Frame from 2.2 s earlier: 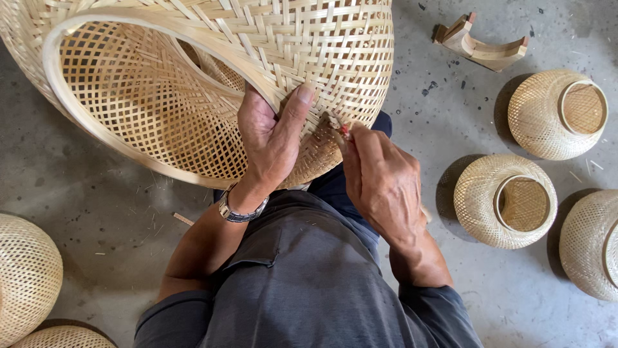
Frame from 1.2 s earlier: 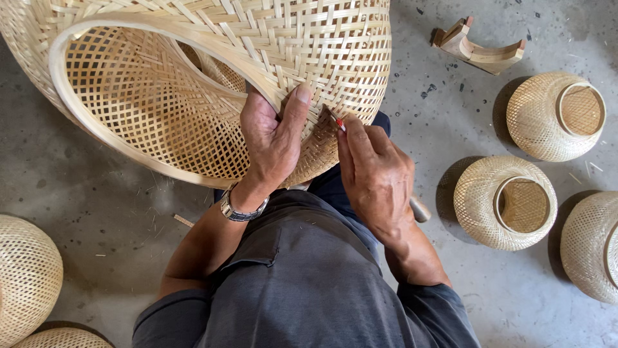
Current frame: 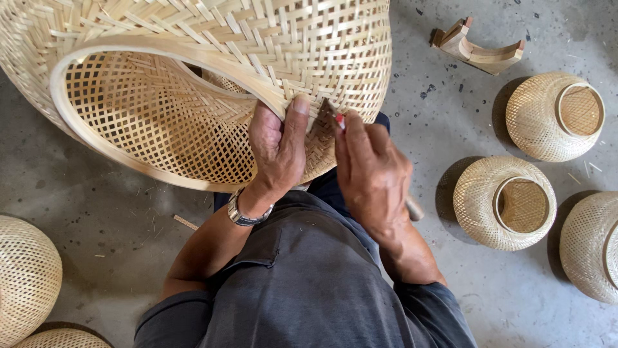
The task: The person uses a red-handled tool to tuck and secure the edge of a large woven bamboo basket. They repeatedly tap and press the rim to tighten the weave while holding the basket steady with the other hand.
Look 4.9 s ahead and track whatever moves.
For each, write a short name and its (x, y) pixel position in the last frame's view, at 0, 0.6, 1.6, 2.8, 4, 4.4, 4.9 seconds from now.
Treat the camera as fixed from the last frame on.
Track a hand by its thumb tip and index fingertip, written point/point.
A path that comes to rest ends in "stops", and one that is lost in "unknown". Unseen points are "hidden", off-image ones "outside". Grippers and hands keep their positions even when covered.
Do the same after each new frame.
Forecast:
large woven bamboo basket: (208, 73) (208, 70) (196, 75) (192, 79) (176, 82) (176, 84) (186, 86)
red-handled knife tool: (344, 127) (401, 113) (381, 116) (378, 119) (359, 125) (352, 163) (338, 141)
left hand: (301, 100)/(302, 93) (304, 103)/(301, 89) (288, 80)/(264, 42) (233, 72)/(248, 57) (264, 71)/(248, 47) (262, 68)/(248, 43) (280, 84)/(262, 61)
right hand: (334, 133)/(343, 115) (364, 124)/(407, 64) (344, 125)/(374, 70) (344, 128)/(373, 78) (332, 122)/(352, 86) (362, 139)/(345, 141) (336, 147)/(340, 128)

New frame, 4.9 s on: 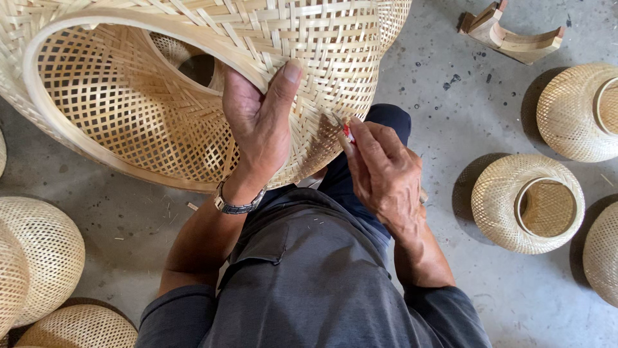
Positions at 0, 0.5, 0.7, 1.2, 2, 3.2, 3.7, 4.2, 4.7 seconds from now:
red-handled knife tool: (351, 135) (346, 132) (347, 132) (347, 130) (347, 130) (343, 131) (367, 140) (364, 138) (354, 135)
left hand: (291, 72)/(273, 47) (296, 82)/(282, 65) (296, 82)/(284, 64) (303, 87)/(288, 60) (311, 95)/(294, 66) (305, 91)/(293, 75) (309, 93)/(294, 70) stops
right hand: (348, 141)/(353, 121) (343, 137)/(347, 113) (344, 135)/(348, 114) (346, 135)/(350, 114) (342, 138)/(348, 113) (339, 140)/(347, 115) (326, 137)/(342, 108) (330, 136)/(335, 109) (350, 142)/(360, 114)

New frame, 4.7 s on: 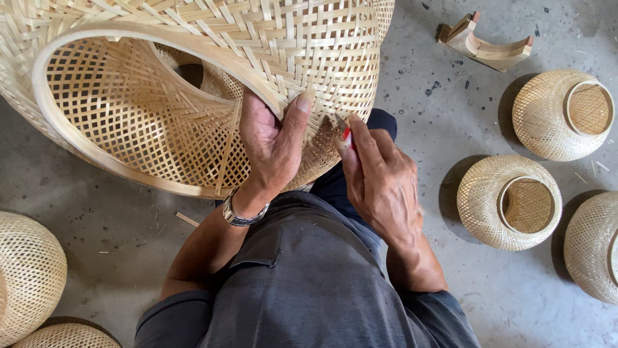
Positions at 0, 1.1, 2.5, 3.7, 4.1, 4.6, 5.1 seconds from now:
large woven bamboo basket: (195, 77) (193, 76) (199, 73) (229, 75) (215, 65) (184, 73) (168, 82)
red-handled knife tool: (349, 139) (343, 133) (344, 130) (413, 97) (391, 111) (364, 109) (366, 125)
left hand: (303, 100)/(288, 74) (304, 102)/(289, 78) (303, 109)/(298, 89) (201, 23)/outside (269, 27)/outside (276, 78)/(257, 39) (261, 67)/(236, 38)
right hand: (345, 146)/(354, 119) (339, 136)/(346, 117) (338, 138)/(348, 111) (385, 102)/(392, 59) (385, 102)/(378, 75) (349, 102)/(340, 95) (373, 92)/(361, 84)

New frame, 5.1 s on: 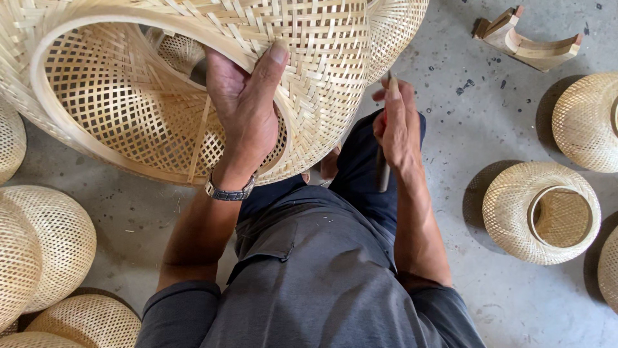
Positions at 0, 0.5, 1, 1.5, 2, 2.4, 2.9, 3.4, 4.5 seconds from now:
red-handled knife tool: (386, 121) (346, 127) (342, 123) (344, 124) (343, 125) (342, 121) (343, 118) (346, 123) (347, 117)
left hand: (279, 57)/(254, 26) (287, 70)/(257, 37) (291, 74)/(261, 46) (291, 74)/(268, 51) (290, 74)/(267, 51) (295, 75)/(275, 57) (296, 78)/(276, 58) (264, 75)/(265, 45) (275, 72)/(278, 43)
right hand: (396, 85)/(384, 77) (342, 130)/(350, 106) (339, 129)/(344, 105) (341, 125)/(346, 105) (337, 130)/(346, 106) (338, 125)/(345, 103) (340, 121)/(347, 98) (339, 128)/(349, 102) (343, 119)/(353, 97)

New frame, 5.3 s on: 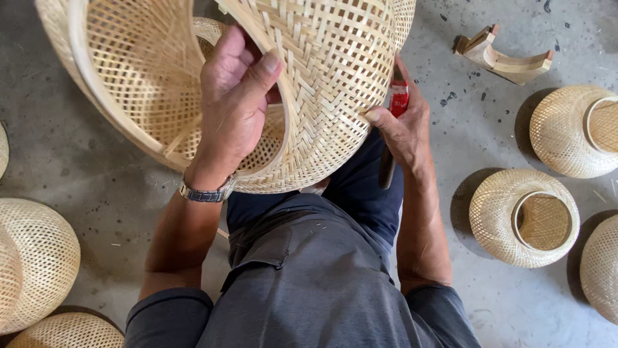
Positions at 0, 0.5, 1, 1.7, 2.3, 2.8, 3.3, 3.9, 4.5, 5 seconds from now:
large woven bamboo basket: (222, 72) (216, 66) (214, 63) (229, 70) (228, 71) (225, 70) (219, 68) (219, 68) (222, 69) (238, 68)
red-handled knife tool: (398, 102) (392, 112) (388, 112) (360, 140) (361, 135) (357, 132) (357, 133) (360, 128) (361, 128) (427, 94)
left hand: (274, 57)/(284, 37) (270, 86)/(287, 70) (249, 18)/outside (301, 52)/(262, 14) (300, 54)/(265, 18) (297, 55)/(265, 15) (297, 56)/(258, 23) (303, 62)/(266, 32) (304, 63)/(269, 30) (238, 49)/(266, 36)
right hand: (367, 115)/(392, 56) (352, 136)/(393, 58) (381, 110)/(398, 78) (355, 144)/(362, 126) (358, 138)/(366, 123) (353, 136)/(368, 113) (348, 141)/(365, 118) (352, 135)/(367, 111) (353, 136)/(370, 110) (400, 97)/(433, 42)

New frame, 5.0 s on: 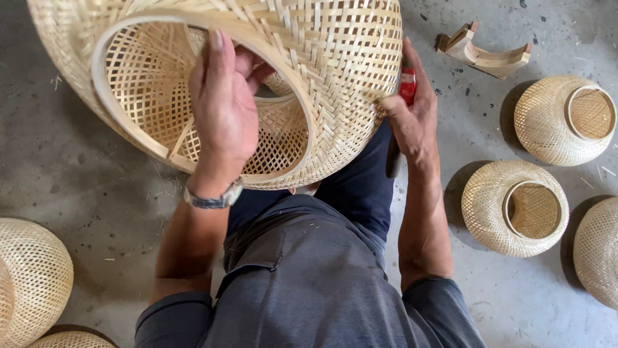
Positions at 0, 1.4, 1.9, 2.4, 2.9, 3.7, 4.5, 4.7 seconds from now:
large woven bamboo basket: (220, 75) (176, 88) (174, 88) (175, 85) stops
red-handled knife tool: (407, 92) (332, 147) (318, 141) (322, 137) (318, 135) (317, 135) (323, 131) (325, 129)
left hand: (218, 56)/(245, 43) (260, 36)/(200, 2) (264, 37)/(216, 9) (267, 38)/(221, 13) (263, 42)/(217, 17) (265, 45)/(221, 23) (271, 50)/(222, 23) (270, 50)/(220, 22)
right hand: (380, 96)/(409, 42) (328, 149)/(334, 122) (315, 145)/(317, 128) (320, 142)/(326, 121) (315, 142)/(322, 121) (314, 142)/(324, 119) (322, 137)/(326, 115) (324, 134)/(328, 114)

